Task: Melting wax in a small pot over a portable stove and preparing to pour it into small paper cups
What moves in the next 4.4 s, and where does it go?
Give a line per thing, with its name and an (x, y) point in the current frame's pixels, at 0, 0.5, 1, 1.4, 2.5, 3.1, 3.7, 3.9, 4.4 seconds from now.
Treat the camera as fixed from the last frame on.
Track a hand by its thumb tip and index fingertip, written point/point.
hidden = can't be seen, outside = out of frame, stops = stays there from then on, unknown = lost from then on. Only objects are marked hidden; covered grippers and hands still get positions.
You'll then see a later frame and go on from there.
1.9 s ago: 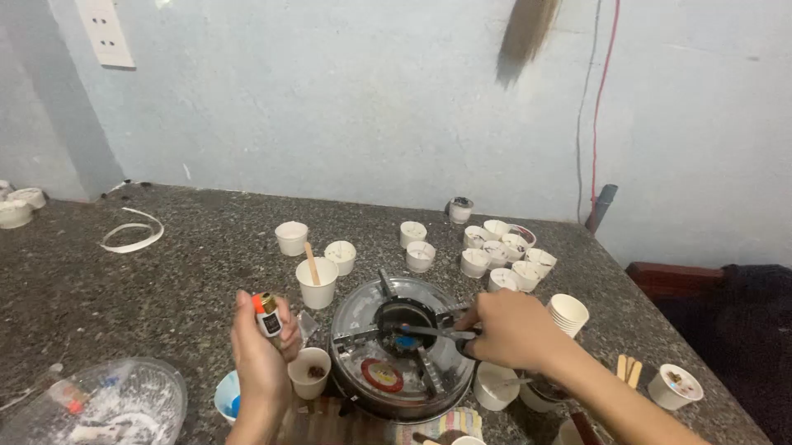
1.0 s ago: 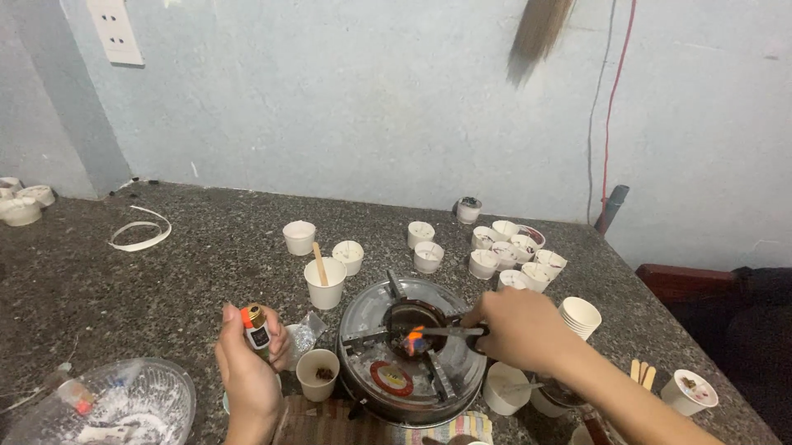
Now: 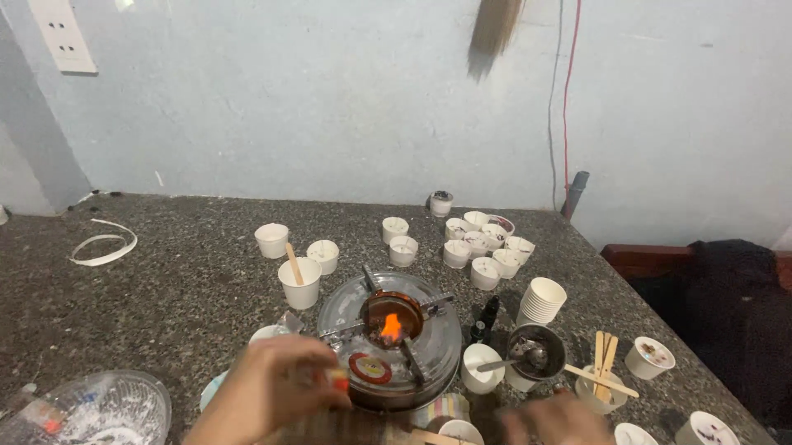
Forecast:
small metal pot with wooden handle: (536, 352) (540, 353) (550, 344) (557, 341) (637, 328) (590, 302) (411, 303) (411, 299) (411, 295)
metal spoon: (504, 362) (504, 362) (521, 346) (526, 342) (593, 318) (539, 293) (382, 294) (394, 302) (399, 305)
white paper cup with wax residue: (520, 378) (520, 378) (527, 368) (528, 366) (539, 355) (533, 363) stops
left hand: (347, 397)/(338, 381) outside outside (439, 406)/(415, 399) (522, 374)/(538, 328) (536, 365)/(488, 295) (374, 274)/(384, 267) (389, 278)/(392, 304) (399, 289)/(390, 313)
right hand: (499, 419)/(514, 420) (561, 401)/(590, 405) (575, 383)/(607, 407) (583, 384)/(608, 403) (649, 370)/(673, 388) (594, 340)/(600, 357) (432, 344)/(453, 347) (434, 341)/(441, 351) (441, 343)/(439, 355)

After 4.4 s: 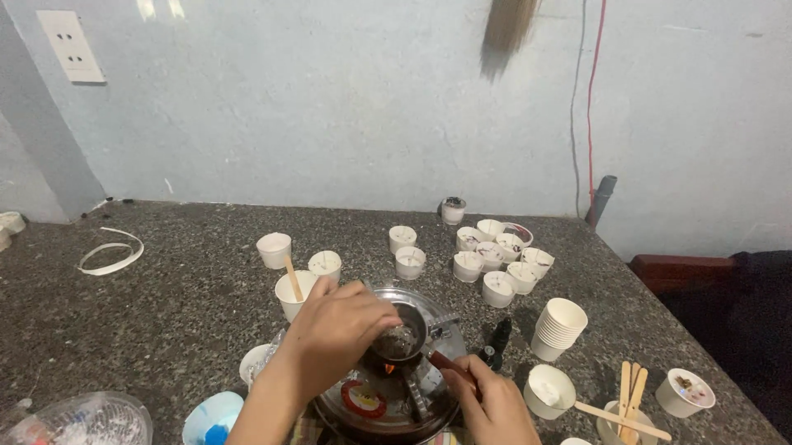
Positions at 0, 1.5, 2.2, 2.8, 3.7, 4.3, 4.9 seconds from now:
metal spoon: (395, 334) (403, 342) (402, 338) (403, 336) (394, 329) (393, 331) (388, 316)
left hand: (395, 316)/(387, 339) (400, 329)/(402, 363) (398, 321)/(388, 335) (396, 323)/(390, 342) (373, 307)/(367, 348) (375, 340)/(384, 335) (363, 296)/(373, 318)

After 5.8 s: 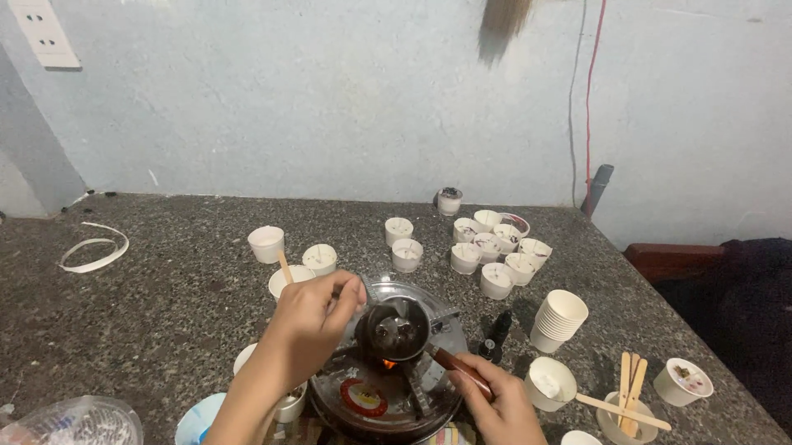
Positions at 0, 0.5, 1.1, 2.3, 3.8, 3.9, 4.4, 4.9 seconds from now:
metal spoon: (380, 309) (382, 312) (393, 325) (390, 320) (394, 331) (396, 323) stops
left hand: (355, 286)/(359, 310) (375, 292)/(369, 319) (385, 312)/(388, 322) (384, 300)/(387, 311) (394, 325)/(383, 329) (391, 320)/(384, 322) (388, 317)/(378, 326) (392, 323)/(385, 332)

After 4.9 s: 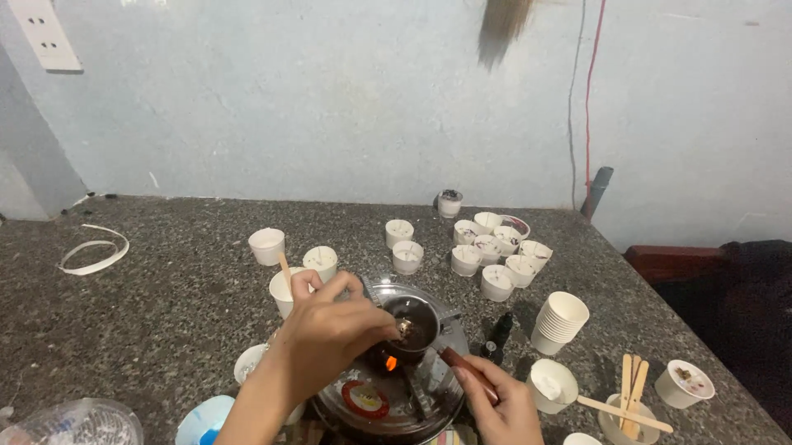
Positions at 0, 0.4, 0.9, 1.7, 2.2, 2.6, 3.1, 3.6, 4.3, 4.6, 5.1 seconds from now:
small metal pot with wooden handle: (408, 325) (408, 325) (411, 323) (424, 309) (427, 299) (429, 295) (429, 293) (419, 295) (418, 299) (420, 300) (403, 314)
metal spoon: (401, 329) (398, 328) (379, 320) (393, 310) (392, 303) (396, 303) (392, 296) (401, 304) (387, 303) (387, 303) (393, 315)
left hand: (394, 326)/(387, 334) (385, 321)/(387, 331) (358, 282)/(372, 310) (366, 288)/(381, 306) (359, 279)/(378, 297) (361, 281)/(379, 302) (358, 277)/(377, 291) (376, 301)/(394, 300) (348, 272)/(367, 295) (353, 278)/(373, 300) (387, 315)/(388, 317)
right hand: (458, 372)/(451, 361) (456, 372)/(452, 360) (460, 378)/(463, 354) (466, 349)/(459, 328) (469, 335)/(468, 318) (468, 325)/(461, 311) (471, 321)/(462, 308) (462, 329)/(457, 317) (452, 334)/(455, 319) (453, 331)/(451, 322) (455, 352)/(444, 342)

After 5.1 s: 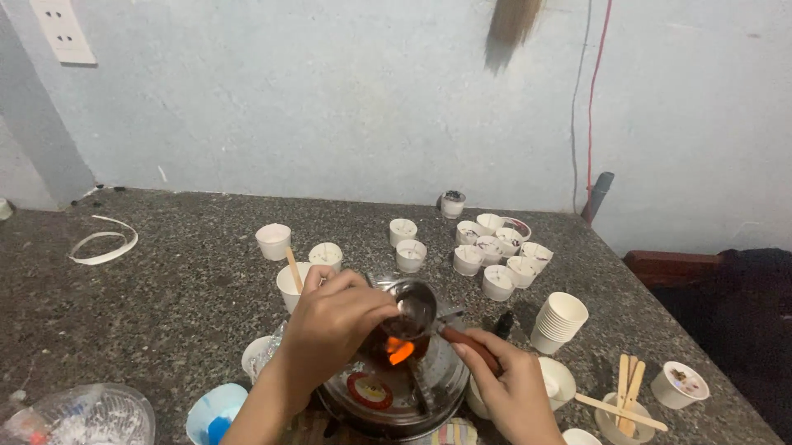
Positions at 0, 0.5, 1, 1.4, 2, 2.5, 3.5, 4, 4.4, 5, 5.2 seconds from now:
small metal pot with wooden handle: (408, 310) (413, 325) (414, 320) (409, 321) (413, 319) (405, 328) stops
metal spoon: (401, 309) (407, 323) (406, 322) (407, 325) (404, 317) (406, 338) (407, 325) (411, 329) (410, 326) (412, 327) (403, 320)
left hand: (395, 309)/(397, 311) (401, 320)/(394, 321) (395, 318)/(392, 317) (401, 320)/(390, 323) (394, 308)/(390, 321) (400, 339)/(399, 343) (399, 330)/(400, 335) (408, 347)/(409, 353) (403, 331)/(406, 338) (398, 332)/(400, 338) (387, 325)/(390, 331)
right hand: (458, 347)/(447, 338) (470, 348)/(458, 350) (467, 354)/(457, 342) (461, 361)/(452, 341) (468, 356)/(457, 343) (466, 359)/(452, 346) (459, 365)/(445, 346) stops

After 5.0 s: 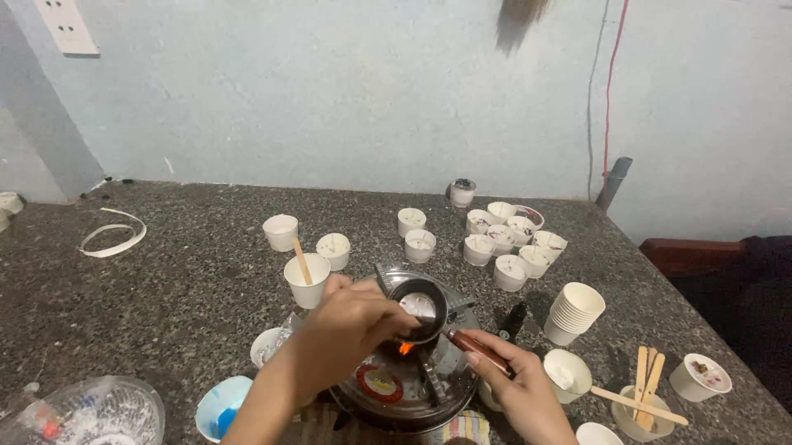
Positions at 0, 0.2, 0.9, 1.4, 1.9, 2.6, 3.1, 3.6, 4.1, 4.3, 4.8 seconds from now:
small metal pot with wooden handle: (418, 310) (415, 314) (415, 312) (415, 309) (432, 296) (430, 298) (427, 298) (423, 306) (416, 310) (418, 312) (412, 316)
metal spoon: (422, 319) (413, 312) (409, 314) (411, 315) (428, 305) (426, 300) (416, 297) (389, 325) (380, 337) stops
left hand: (408, 325)/(410, 331) (396, 318)/(399, 324) (401, 312)/(402, 313) (399, 306)/(389, 312) (419, 314)/(420, 318) (406, 300)/(415, 309) (394, 289)/(405, 305) (359, 344)/(352, 285) outside outside outside
right hand: (470, 354)/(458, 337) (468, 355)/(456, 336) (467, 352)/(456, 335) (464, 358)/(457, 334) (474, 350)/(469, 323) (473, 351)/(467, 325) (473, 350)/(466, 325) (478, 345)/(463, 331) (469, 348)/(456, 330) (470, 350)/(458, 333) (466, 354)/(451, 335)

